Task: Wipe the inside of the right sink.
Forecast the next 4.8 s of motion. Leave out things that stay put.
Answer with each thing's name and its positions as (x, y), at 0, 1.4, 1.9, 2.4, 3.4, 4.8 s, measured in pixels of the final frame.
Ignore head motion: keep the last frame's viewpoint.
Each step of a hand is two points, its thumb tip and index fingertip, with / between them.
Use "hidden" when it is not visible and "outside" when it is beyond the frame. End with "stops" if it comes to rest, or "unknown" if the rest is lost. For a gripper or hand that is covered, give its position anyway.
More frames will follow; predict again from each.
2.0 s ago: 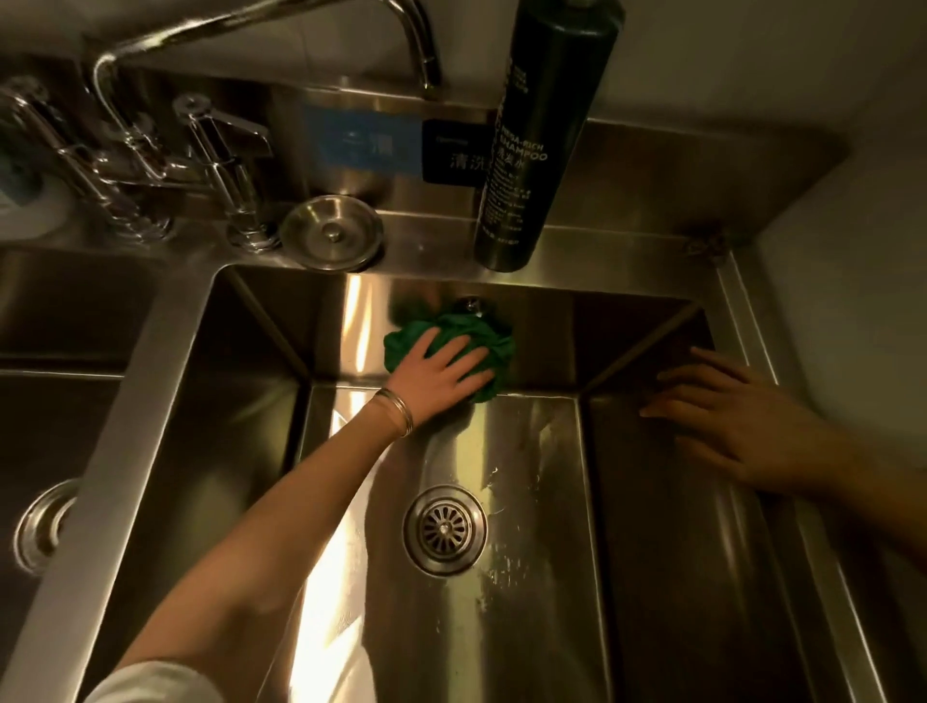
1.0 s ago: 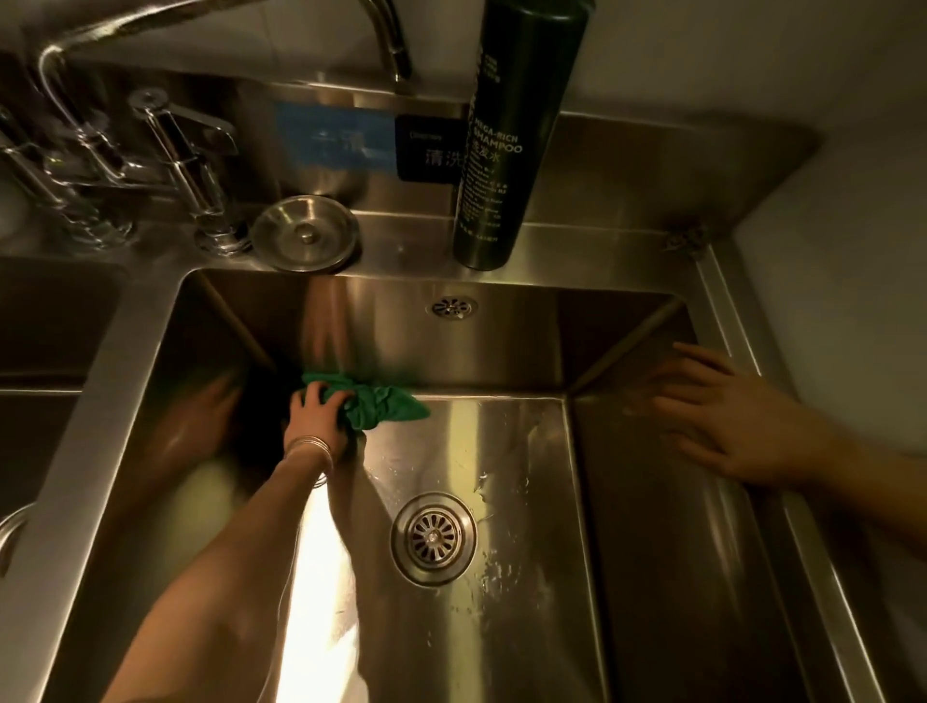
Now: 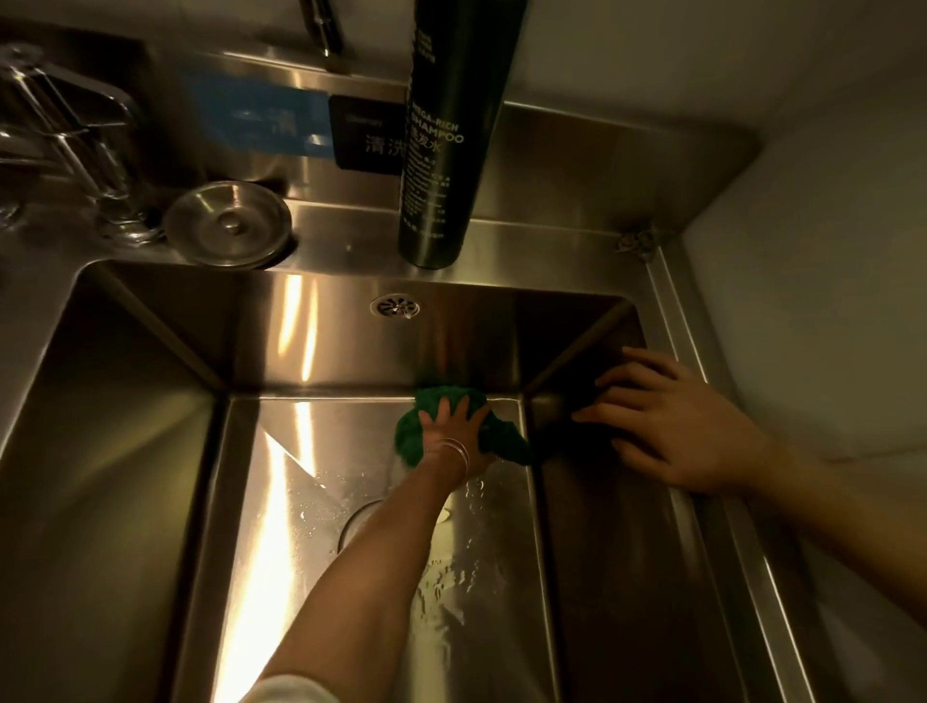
green cloth rag: (458, 422) (494, 577) (478, 605) (462, 636) (419, 665) (293, 488)
left hand: (495, 453)/(486, 401) (499, 617)/(531, 566) unknown
right hand: (611, 440)/(579, 412) (617, 452)/(599, 428) (636, 672)/(610, 630) (641, 675)/(607, 629) outside/(366, 641) (306, 534)/(253, 478)

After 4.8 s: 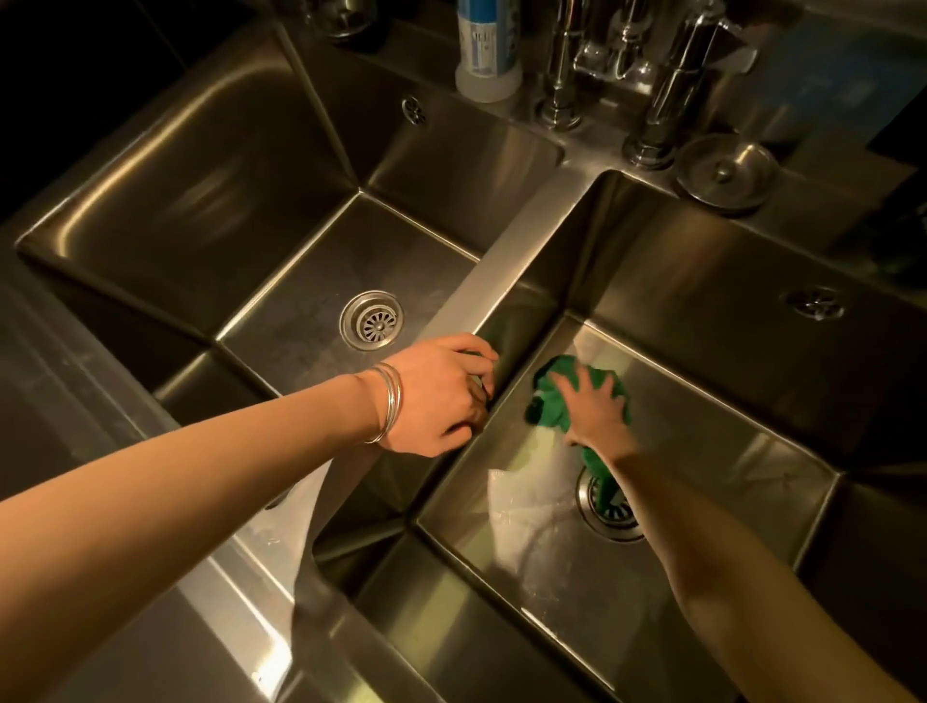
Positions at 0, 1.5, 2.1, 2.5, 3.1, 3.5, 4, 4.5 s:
green cloth rag: (577, 403) (583, 345) (559, 413) (538, 446) (516, 557) (586, 611) (512, 477) (575, 395)
right hand: (567, 442)/(553, 377) (589, 359)/(570, 320) (531, 453)/(536, 413) (508, 503)/(505, 461) (548, 619)/(500, 589) (607, 687)/(563, 623) (505, 491)/(497, 464) (534, 415)/(560, 375)

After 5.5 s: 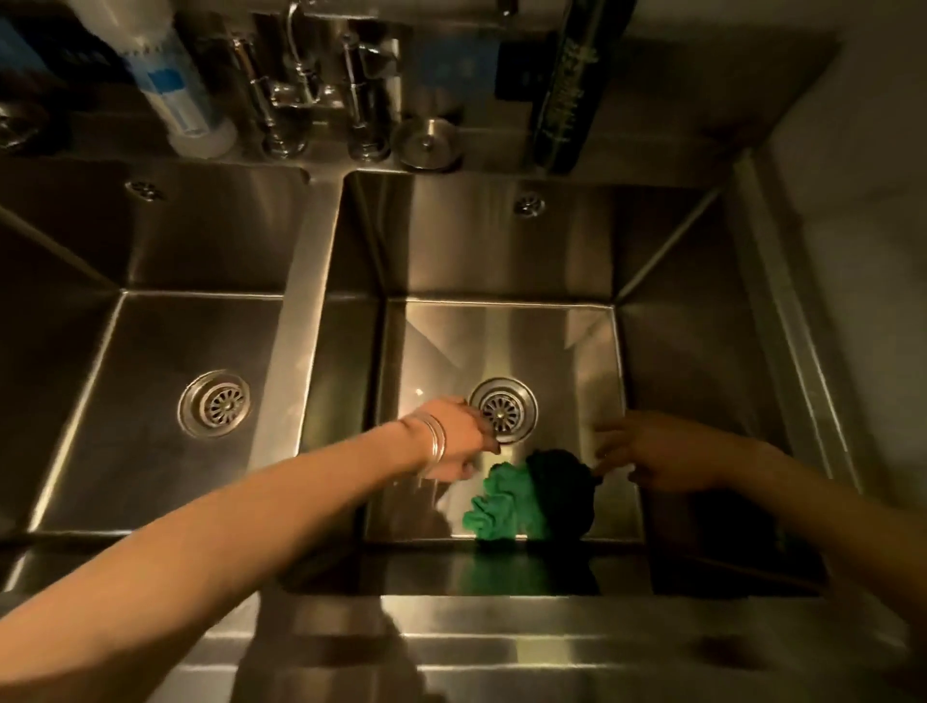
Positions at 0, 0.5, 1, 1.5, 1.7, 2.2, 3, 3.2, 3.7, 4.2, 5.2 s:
green cloth rag: (533, 500) (564, 445) (585, 406) (591, 456) (575, 372) (553, 337) (569, 347) (536, 335) (443, 371) (542, 471) (551, 516)
right hand: (622, 474)/(580, 466) (677, 451)/(641, 447) (707, 438)/(680, 439) (703, 428)/(681, 432) (702, 429)/(683, 433) (702, 432)/(683, 434) (697, 425)/(686, 430) (703, 426)/(689, 434) (707, 426)/(688, 436) (708, 429)/(688, 438) (697, 427)/(681, 425)

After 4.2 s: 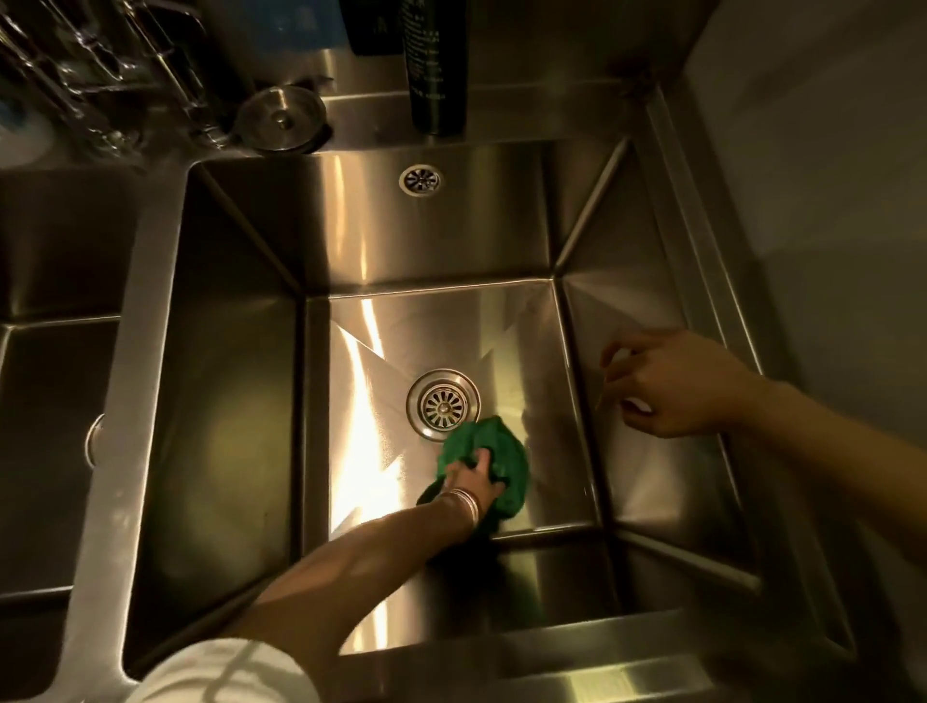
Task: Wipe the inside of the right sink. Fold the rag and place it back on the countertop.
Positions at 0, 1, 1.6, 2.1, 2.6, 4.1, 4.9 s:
green cloth rag: (482, 468) (488, 518) (385, 464) (343, 434) (302, 323) hidden hidden
left hand: (504, 489)/(493, 449) (464, 519)/(484, 513) (325, 456)/(403, 427) (274, 427)/(383, 339) outside/(142, 232) unknown
right hand: (628, 415)/(613, 424) (619, 413)/(606, 410) (546, 431)/(499, 415) (388, 559)/(360, 232) (395, 229)/(349, 130) unknown

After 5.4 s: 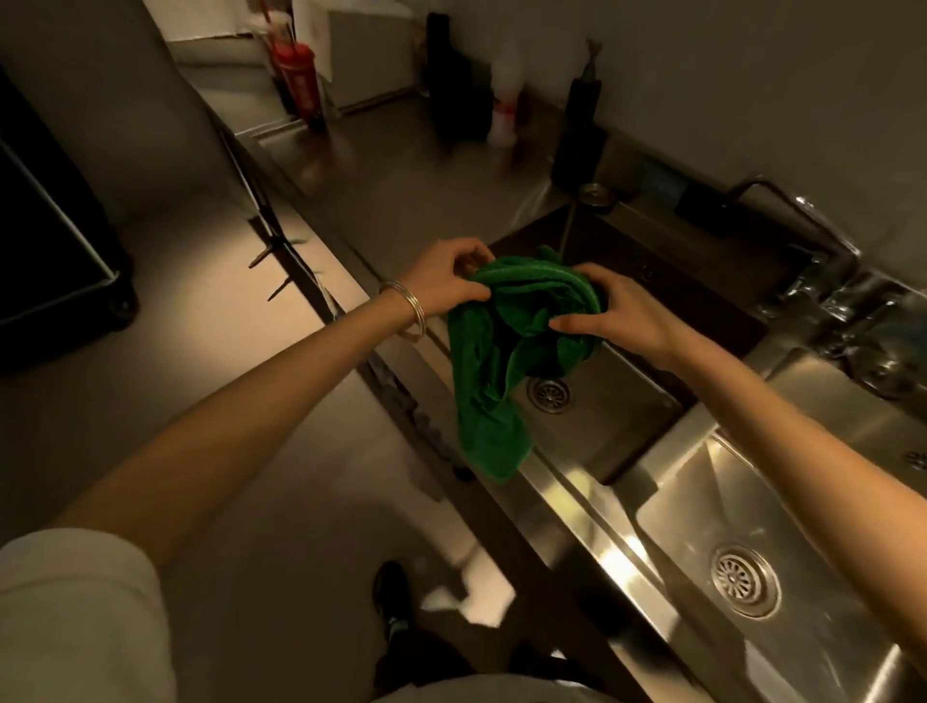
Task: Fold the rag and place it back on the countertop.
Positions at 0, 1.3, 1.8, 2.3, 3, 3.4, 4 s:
green cloth rag: (516, 336) (400, 134) (403, 164) (418, 184) (413, 199) (414, 203) (441, 221)
left hand: (484, 293)/(489, 268) (387, 102)/(403, 91) (389, 145)/(403, 149) (431, 161)/(443, 162) (357, 171)/(354, 169) (416, 172)/(431, 173) (442, 153)/(456, 150)
right hand: (549, 321)/(549, 278) (437, 122)/(449, 111) (432, 182)/(435, 178) (391, 207)/(407, 204) (430, 257)/(443, 260) (446, 187)/(449, 185) (492, 184)/(518, 188)

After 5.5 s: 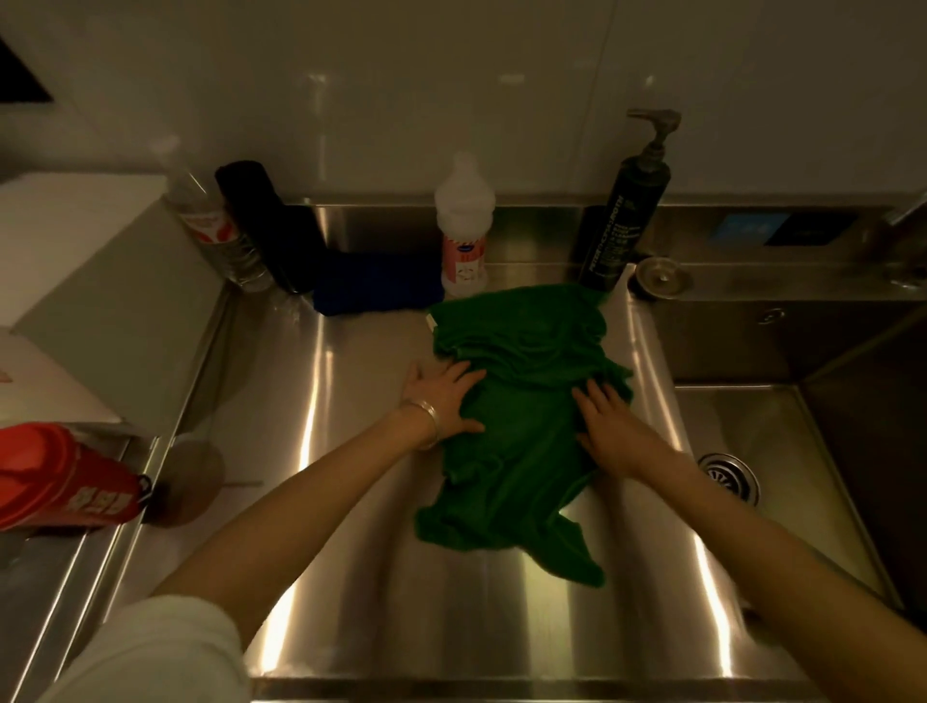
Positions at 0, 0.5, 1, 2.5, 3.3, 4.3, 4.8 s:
green cloth rag: (524, 420) (527, 406) (527, 379) (526, 425) (538, 480) (550, 461) (548, 464)
left hand: (484, 426)/(482, 365) (478, 438)/(485, 392) (471, 427)/(482, 394) (448, 525)/(465, 505) (441, 624)/(459, 600) (439, 304)/(440, 293) (460, 314)/(457, 304)
right hand: (578, 427)/(580, 377) (573, 448)/(576, 450) (561, 455)/(569, 411) (609, 549)/(611, 520) (660, 619)/(628, 577) (564, 298)/(557, 281) (566, 320)/(567, 298)

